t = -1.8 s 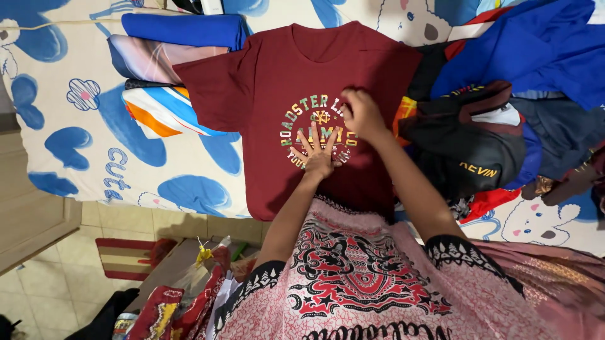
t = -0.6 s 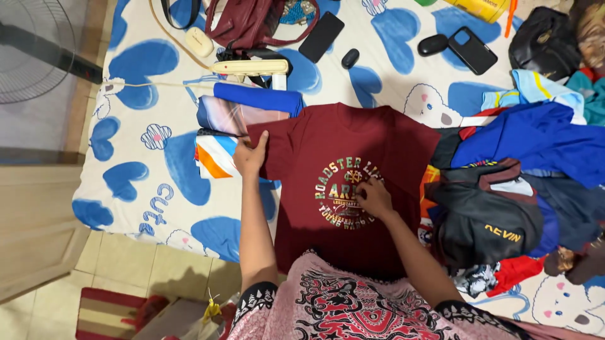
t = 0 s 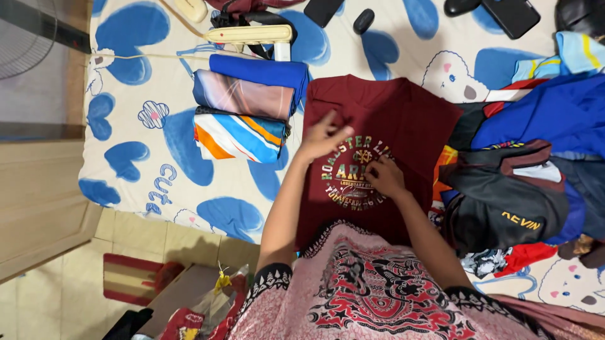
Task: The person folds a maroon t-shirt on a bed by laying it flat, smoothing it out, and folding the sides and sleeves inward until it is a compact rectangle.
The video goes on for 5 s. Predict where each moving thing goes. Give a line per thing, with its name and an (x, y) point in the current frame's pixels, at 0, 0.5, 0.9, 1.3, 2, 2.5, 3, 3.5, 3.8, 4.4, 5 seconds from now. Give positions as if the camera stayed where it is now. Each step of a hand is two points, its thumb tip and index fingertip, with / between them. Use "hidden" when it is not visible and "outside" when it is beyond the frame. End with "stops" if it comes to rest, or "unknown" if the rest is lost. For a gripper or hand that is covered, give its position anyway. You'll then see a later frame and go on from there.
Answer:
maroon t-shirt: (359, 159) (363, 157) (365, 150) (365, 151) (356, 169) (353, 177) (361, 195) (377, 220) (375, 201) (372, 209) (368, 187)
left hand: (346, 132)/(331, 116) (325, 109)/(324, 93) (313, 97)/(311, 83) (314, 89)/(312, 82) (302, 194)/(295, 182) (296, 241)/(284, 235) (303, 279)/(299, 271) (295, 279)/(291, 281) (298, 283)/(292, 273) (313, 274)/(308, 271) (354, 256)/(354, 249)
right hand: (368, 176)/(370, 173) (445, 114)/(451, 107) (451, 105)/(457, 101) (465, 100)/(469, 97) (403, 204)/(405, 200) (405, 256)/(422, 247) (411, 296)/(412, 284) (457, 288)/(459, 271) (441, 297)/(449, 278) (413, 296)/(425, 270) (364, 254)/(368, 245)

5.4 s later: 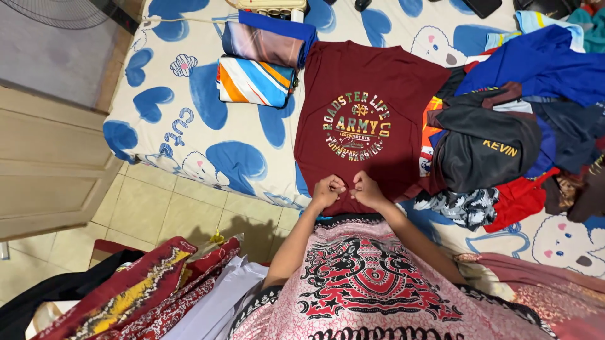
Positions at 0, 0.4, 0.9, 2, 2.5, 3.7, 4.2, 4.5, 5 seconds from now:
maroon t-shirt: (359, 125) (361, 124) (357, 124) (356, 124) (353, 125) (350, 123) (348, 121) (345, 117) (324, 116)
left hand: (343, 188)/(342, 185) (346, 190)/(343, 183) (346, 185)/(348, 178) (347, 186)/(338, 176) (337, 202)/(328, 197) (326, 177)/(325, 170) (314, 179)/(316, 169) (309, 188)/(307, 179) (254, 202)/(252, 197)
right hand: (353, 191)/(356, 184) (352, 190)/(353, 186) (351, 186)/(352, 183) (352, 185)/(348, 178) (347, 172)/(344, 164) (339, 173)/(335, 161) (430, 94)/(434, 87) (429, 82)/(438, 85) (373, 55)/(380, 53)

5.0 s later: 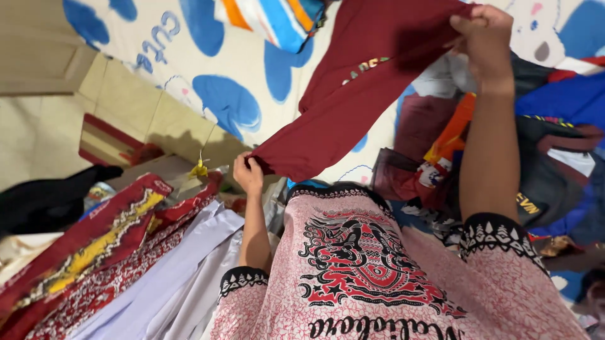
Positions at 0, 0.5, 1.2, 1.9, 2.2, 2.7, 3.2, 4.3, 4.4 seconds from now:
maroon t-shirt: (359, 87) (359, 88) (356, 105) (351, 119) (359, 115) (368, 120) (379, 151) (375, 139) (375, 136)
left hand: (250, 159)/(250, 154) (257, 159)/(244, 156) (270, 154)/(262, 145) (314, 175)/(319, 157) (316, 178)/(321, 162) (312, 167)/(312, 156) (284, 180)/(289, 170) (321, 207)/(327, 201) (321, 197)/(325, 191)
right hand: (457, 21)/(469, 22) (405, 3)/outside (334, 169)/(337, 173) (311, 194)/(331, 177) (347, 181)/(352, 171) (360, 214)/(369, 183) (442, 219)/(427, 205) (381, 218)/(381, 212) (382, 214)/(384, 208)

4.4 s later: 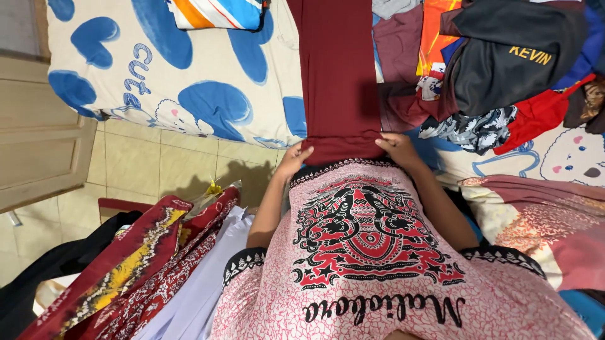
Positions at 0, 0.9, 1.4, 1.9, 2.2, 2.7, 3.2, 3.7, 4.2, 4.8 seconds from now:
maroon t-shirt: (338, 68) (333, 41) (330, 36) (325, 20) (323, 21) (324, 23) (327, 30) stops
left hand: (311, 150)/(314, 144) (304, 83)/(299, 81) (293, 75)/(298, 85) (307, 120)/(303, 116) (306, 116)/(306, 114) (304, 117)/(310, 122) (303, 118)/(300, 121) (305, 80)/(293, 79) (299, 77)/(299, 83) (301, 90)/(290, 88)
right hand: (378, 143)/(378, 138) (375, 68)/(383, 54) (371, 61)/(379, 54) (362, 104)/(368, 99) (360, 106)/(367, 102) (363, 106)/(368, 103) (373, 106)/(376, 106) (358, 71)/(372, 56) (367, 65)/(370, 65) (367, 70)/(378, 56)

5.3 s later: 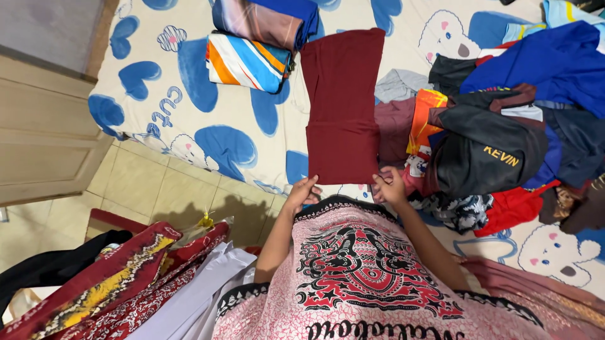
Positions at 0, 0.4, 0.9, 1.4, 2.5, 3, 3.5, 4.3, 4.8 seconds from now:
maroon t-shirt: (342, 108) (340, 111) (340, 120) (338, 123) (339, 115) (336, 106) (332, 95) stops
left hand: (317, 178)/(319, 183) (316, 175)/(317, 179) (313, 194)/(310, 198) (316, 150)/(308, 149) (311, 126)/(305, 124) (308, 119)/(308, 124) (290, 79)/(294, 80) (310, 101)/(303, 105) (310, 100)/(314, 102)
right hand: (375, 177)/(382, 171) (368, 176)/(365, 175) (374, 182)/(380, 186) (357, 147)/(367, 141) (367, 125)/(370, 122) (362, 116)/(367, 114) (369, 72)/(369, 69) (359, 99)/(368, 100) (351, 108)/(350, 108)

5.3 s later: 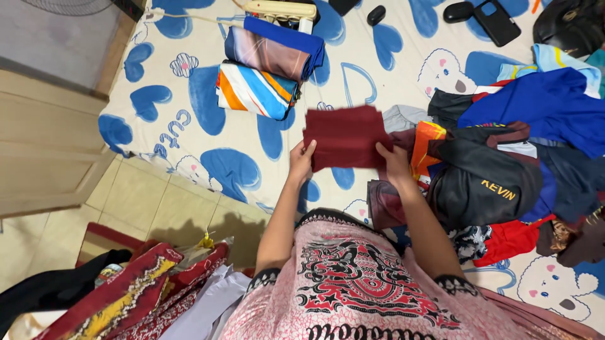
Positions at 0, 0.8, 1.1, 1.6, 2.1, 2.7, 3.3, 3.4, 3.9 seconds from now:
maroon t-shirt: (346, 138) (356, 185) (321, 202) (256, 176) (199, 125) (226, 141) (252, 137) (249, 138) (231, 141)
left hand: (314, 142)/(317, 139) (322, 178)/(309, 148) (298, 194)/(284, 166) (244, 173)/(227, 155) (212, 135)/(209, 115) (234, 153)/(234, 135) (242, 140)/(242, 121) (250, 137)/(246, 126) (304, 262)/(309, 251)
right hand: (380, 144)/(376, 140) (385, 190)/(399, 166) (348, 198)/(353, 176) (296, 184)/(299, 160) (251, 139)/(263, 120) (254, 152)/(267, 134) (291, 175)/(289, 168) (306, 180)/(304, 173) (334, 193)/(335, 189)

